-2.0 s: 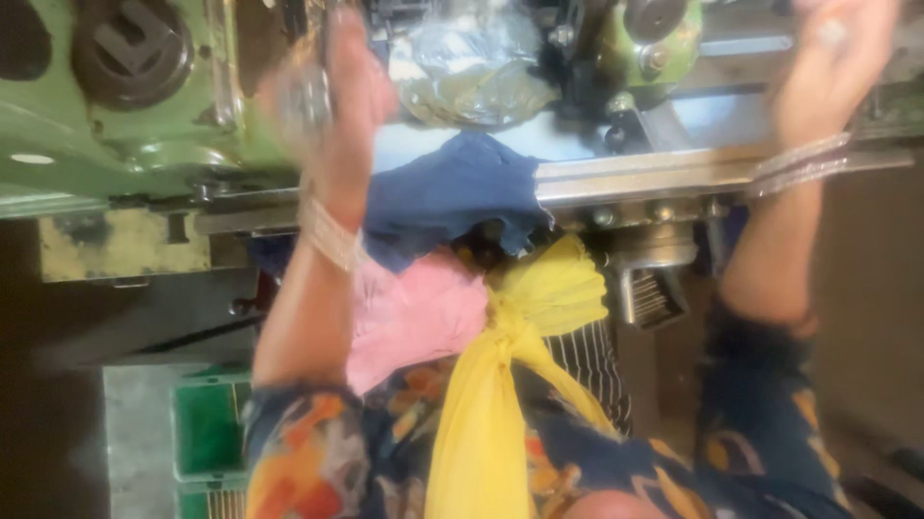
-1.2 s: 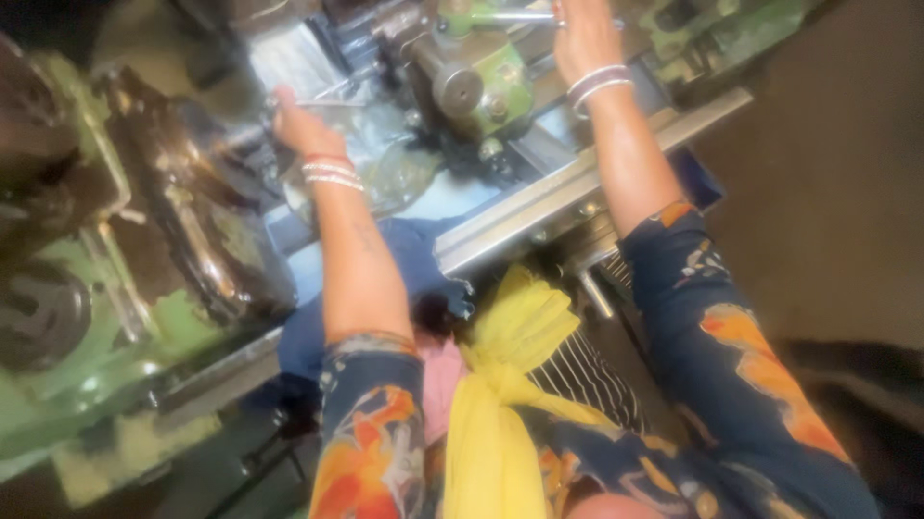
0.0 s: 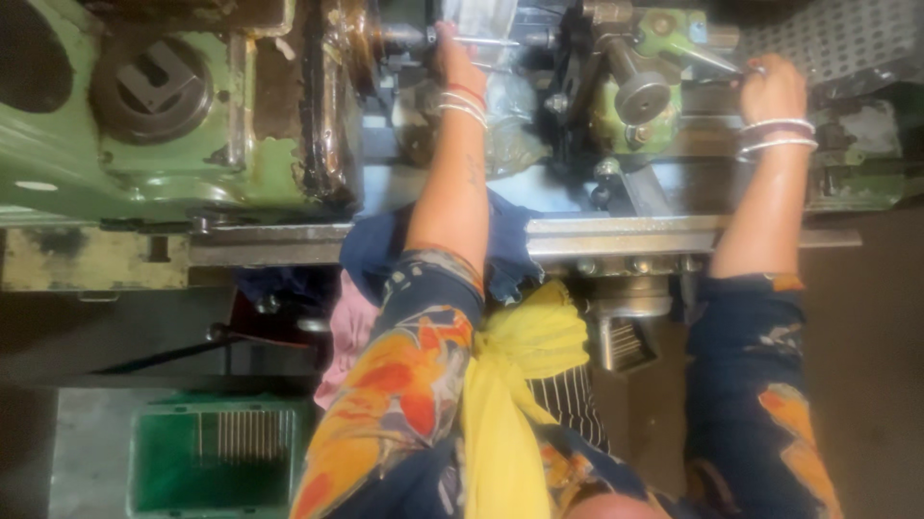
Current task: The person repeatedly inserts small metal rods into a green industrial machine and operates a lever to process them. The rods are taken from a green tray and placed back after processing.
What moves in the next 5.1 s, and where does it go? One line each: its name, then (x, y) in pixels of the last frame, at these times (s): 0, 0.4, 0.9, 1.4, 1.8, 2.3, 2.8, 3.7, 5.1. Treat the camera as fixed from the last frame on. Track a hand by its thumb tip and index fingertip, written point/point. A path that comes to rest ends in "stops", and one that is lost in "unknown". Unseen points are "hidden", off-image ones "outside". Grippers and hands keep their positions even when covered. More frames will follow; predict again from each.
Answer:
small metal rod: hidden (484, 50) (489, 51) (492, 44) (493, 38) (497, 74) hidden hidden (228, 439)
small metal ring clamp: hidden (439, 32) (445, 37) (445, 33) (442, 34) hidden hidden (220, 316) (330, 334)
left hand: (430, 5)/(448, 3) (434, 0)/(452, 6) (440, 3)/(457, 21) (437, 4)/(460, 14) (441, 0)/(457, 17) (434, 7)/(446, 13) (515, 64)/(504, 64) (236, 306)/(219, 303) (232, 423)/(230, 426)
right hand: (757, 74)/(751, 62) (758, 73)/(753, 54) (763, 63)/(761, 49) (770, 64)/(764, 54) (770, 64)/(764, 58) (741, 103)/(743, 87) (920, 210)/outside (451, 326)/(444, 318) (332, 331)/(327, 335)

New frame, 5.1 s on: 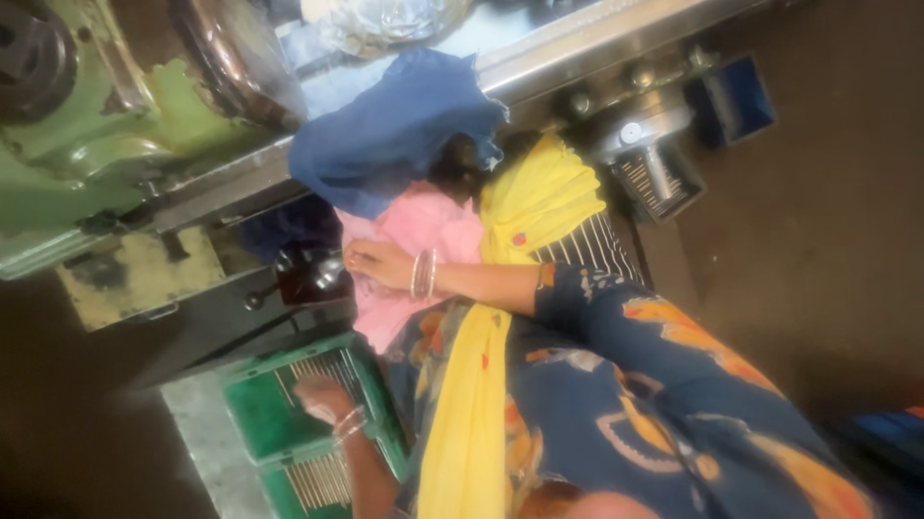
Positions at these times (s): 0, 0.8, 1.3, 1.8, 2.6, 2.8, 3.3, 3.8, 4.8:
small metal rod: hidden hidden hidden hidden (359, 296) (372, 319) (367, 307) (313, 315) outside
small metal ring clamp: (346, 264) hidden hidden hidden (335, 260) (341, 263) (366, 306) (356, 164) outside
left hand: (303, 370)/(303, 373) (301, 466)/(312, 463) unknown
right hand: (346, 260)/(344, 266) (355, 262)/(354, 267) (350, 261)/(349, 267) (350, 261)/(350, 268) (362, 240)/(362, 248) (369, 246)/(365, 240) (382, 282)/(388, 307) (422, 256)/(429, 279) outside

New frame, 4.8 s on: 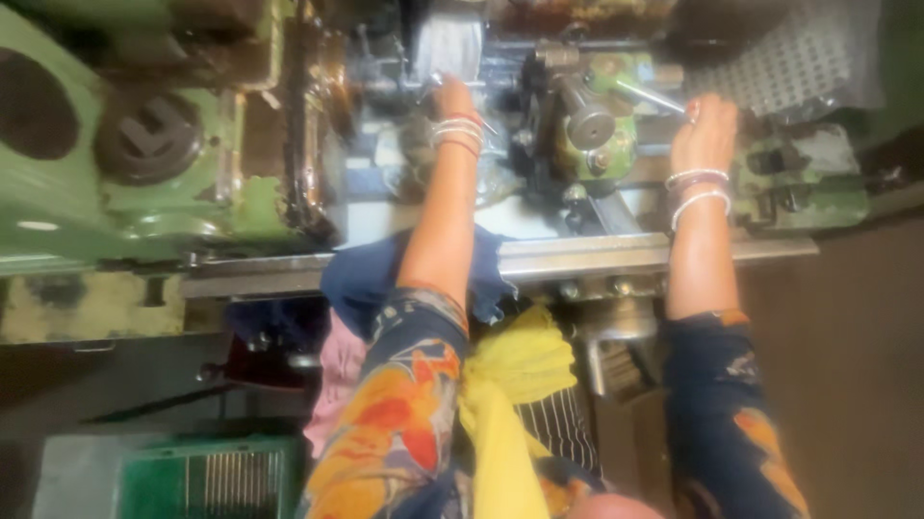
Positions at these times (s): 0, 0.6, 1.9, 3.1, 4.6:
small metal rod: hidden (494, 89) hidden (464, 96) (341, 168)
small metal rod: (485, 127) (477, 90) (485, 111) hidden (443, 87)
small metal ring clamp: hidden (412, 90) (412, 90) (417, 88) (313, 164)
small metal ring clamp: (433, 84) (434, 78) (431, 72) hidden (402, 86)
left hand: (446, 58)/(453, 69) (440, 65)/(439, 76) (432, 49)/(438, 67) (413, 63)/(432, 71) (326, 179)/(292, 153)
right hand: (694, 114)/(692, 106) (697, 125)/(696, 113) (707, 119)/(702, 109) (710, 110)/(704, 98) (651, 320)/(644, 302)

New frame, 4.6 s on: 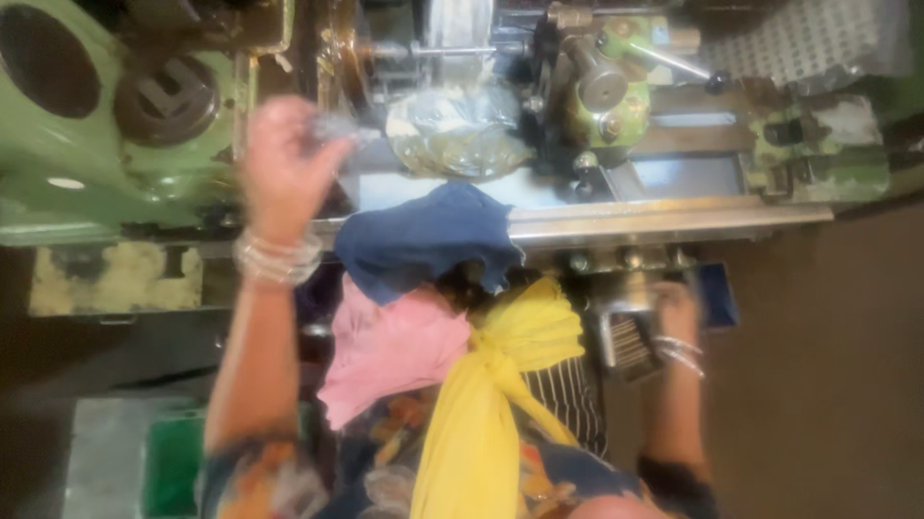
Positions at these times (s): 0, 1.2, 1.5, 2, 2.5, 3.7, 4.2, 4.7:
small metal rod: hidden hidden hidden hidden hidden hidden (280, 347) (316, 358)
small metal ring clamp: (326, 130) (289, 370) (328, 331) (354, 308) (352, 299) hidden (336, 317) (387, 293)
left hand: (339, 145)/(305, 118) (299, 365)/(278, 358) (330, 359)/(326, 352) (314, 438)/(318, 426) outside outside (263, 372)/(260, 353) (337, 326)/(351, 313)
right hand: (661, 294)/(654, 276) (308, 358)/(309, 376) (361, 315)/(358, 320) (369, 304)/(370, 307) (364, 300)/(367, 299) (346, 326)/(348, 330) (354, 311)/(354, 319) (399, 300)/(407, 321)

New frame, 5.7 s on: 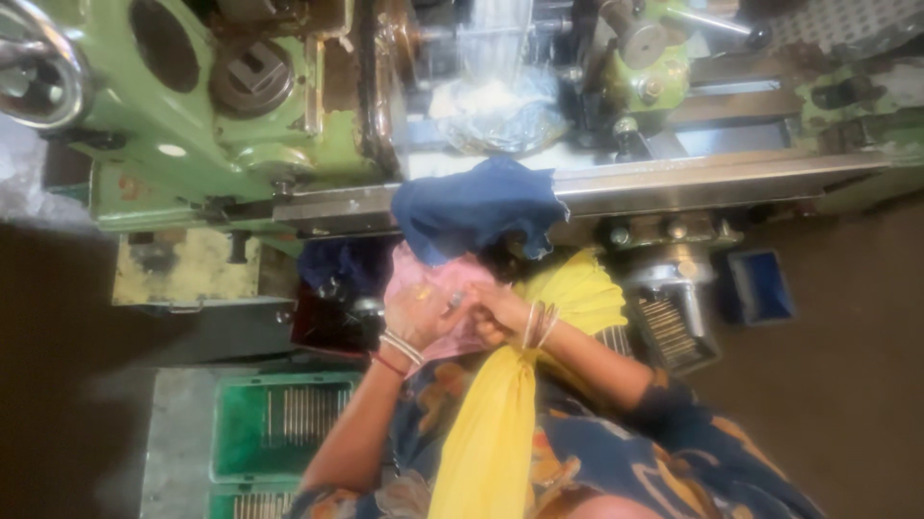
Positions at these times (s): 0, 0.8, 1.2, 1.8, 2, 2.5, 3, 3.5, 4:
steel lever with black knob: (715, 22) (715, 22) (714, 31) (714, 37) (716, 35) (722, 32) (721, 31) (720, 30) (710, 45)
small metal rod: (494, 29) (494, 29) (494, 29) (494, 29) hidden hidden hidden hidden (512, 5)
small metal rod: (452, 244) outside (545, 63) (534, 57) (535, 57) (536, 55) (533, 50) hidden hidden
small metal ring clamp: (456, 301) (458, 5) (500, 26) (485, 26) (483, 22) (484, 22) (484, 19) (482, 20) hidden
left hand: (462, 296)/(445, 293) outside/(488, 36) (501, 6)/(509, 25) (486, 14)/(493, 26) (485, 10)/(495, 27) (486, 10)/(495, 27) (492, 6)/(503, 25) (490, 4)/(501, 26) (475, 3)/(486, 8)
right hand: (469, 289)/(471, 303) (692, 144)/(693, 154) (770, 40)/(764, 22) (758, 55)/(755, 43) (764, 46)/(759, 40) (766, 41)/(759, 40) (769, 55)/(758, 37) (769, 56)/(759, 39) (751, 67)/(752, 59)

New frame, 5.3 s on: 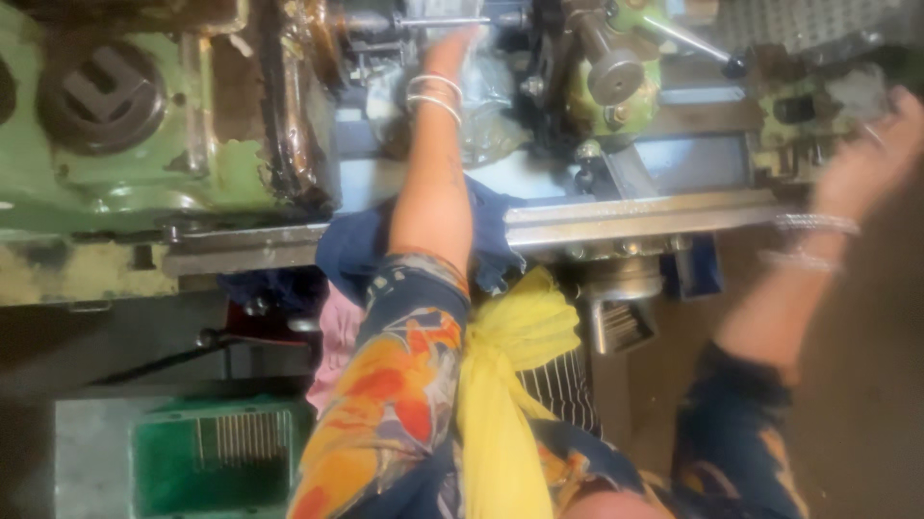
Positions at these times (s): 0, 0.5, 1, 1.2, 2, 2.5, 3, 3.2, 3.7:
small metal ring clamp: hidden hidden (182, 314) (264, 348) (296, 342) (332, 309) (311, 313) (321, 307) (329, 302)
left hand: (483, 1)/(477, 6) (490, 44)/(487, 46) (197, 296)/(186, 302) (279, 338)/(254, 336) (307, 347)/(285, 338) (309, 410)/(302, 396) (284, 419)/(282, 431) (252, 454)/(246, 448) outside
right hand: (885, 114)/(897, 88) (680, 222)/(682, 209) (494, 309)/(489, 297) (364, 308)/(361, 314) (337, 319)/(334, 331) (361, 301)/(363, 303) (342, 304)/(344, 304) (354, 301)/(354, 299) (358, 296)/(360, 295)

